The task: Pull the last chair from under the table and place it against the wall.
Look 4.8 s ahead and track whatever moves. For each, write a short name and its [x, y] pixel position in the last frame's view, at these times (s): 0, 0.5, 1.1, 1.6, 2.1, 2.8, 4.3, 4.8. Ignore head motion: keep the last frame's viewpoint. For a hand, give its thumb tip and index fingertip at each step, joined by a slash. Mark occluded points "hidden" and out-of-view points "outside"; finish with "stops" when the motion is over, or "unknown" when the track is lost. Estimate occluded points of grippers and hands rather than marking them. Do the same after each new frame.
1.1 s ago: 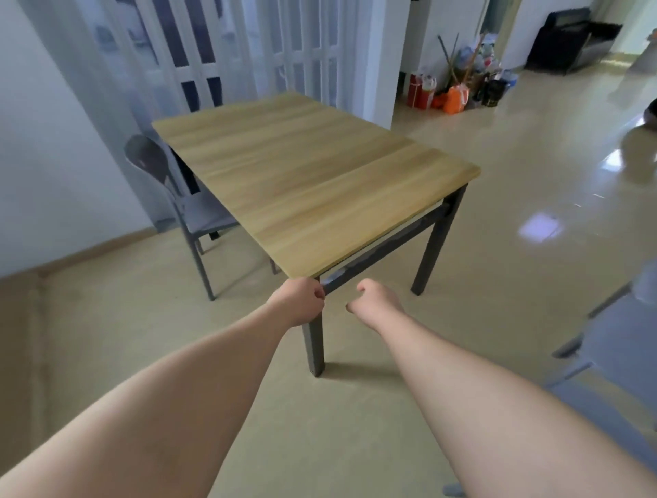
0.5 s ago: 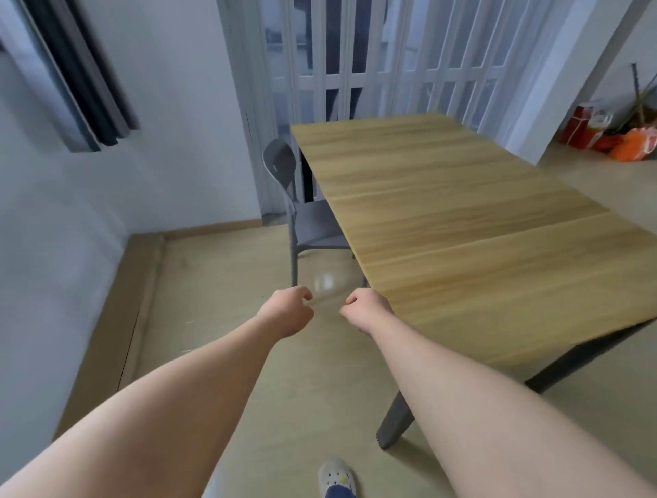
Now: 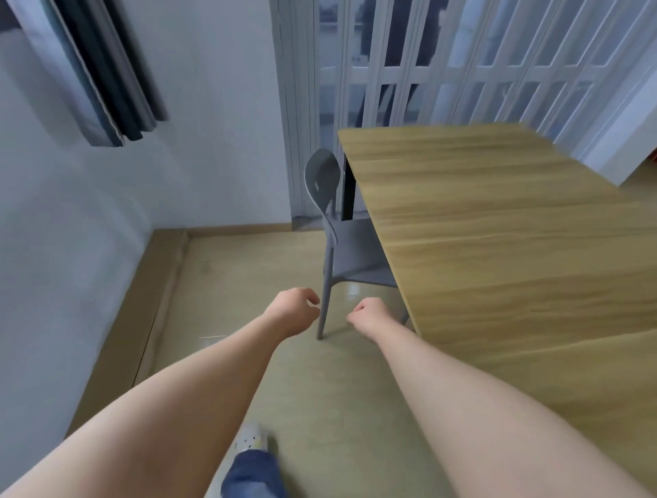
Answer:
gray plastic chair: [347, 242] [347, 242] [347, 242] [357, 240] [362, 249] [364, 267] [311, 300] [300, 341]
left hand: [313, 308]/[317, 302] [269, 204]/[277, 205] [288, 164]/[304, 148] [305, 170]/[317, 179] [309, 177]/[312, 184] [308, 206]/[308, 206] [216, 261]/[226, 270] [194, 361]/[207, 368]
right hand: [350, 318]/[349, 319] [303, 214]/[300, 219] [295, 180]/[302, 182] [305, 187]/[308, 188] [312, 188]/[313, 193] [323, 225]/[322, 231] [256, 296]/[257, 297] [274, 385]/[270, 386]

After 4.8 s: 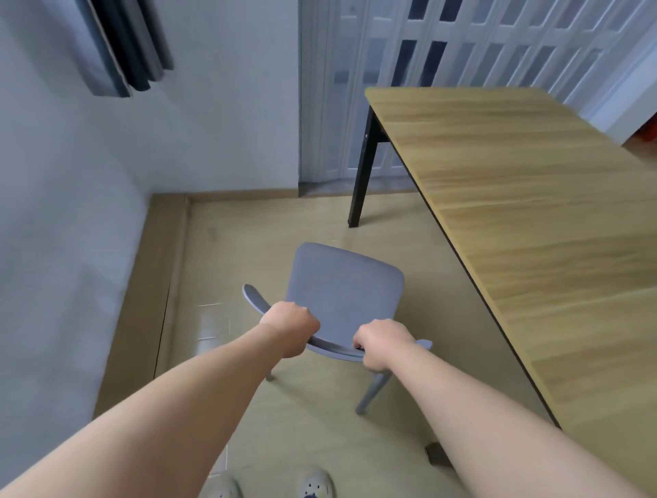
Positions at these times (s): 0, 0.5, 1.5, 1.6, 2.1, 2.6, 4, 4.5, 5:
gray plastic chair: [341, 306] [339, 490] outside outside outside outside hidden hidden hidden
left hand: [290, 325]/[297, 331] outside outside unknown
right hand: [374, 344]/[361, 345] outside unknown

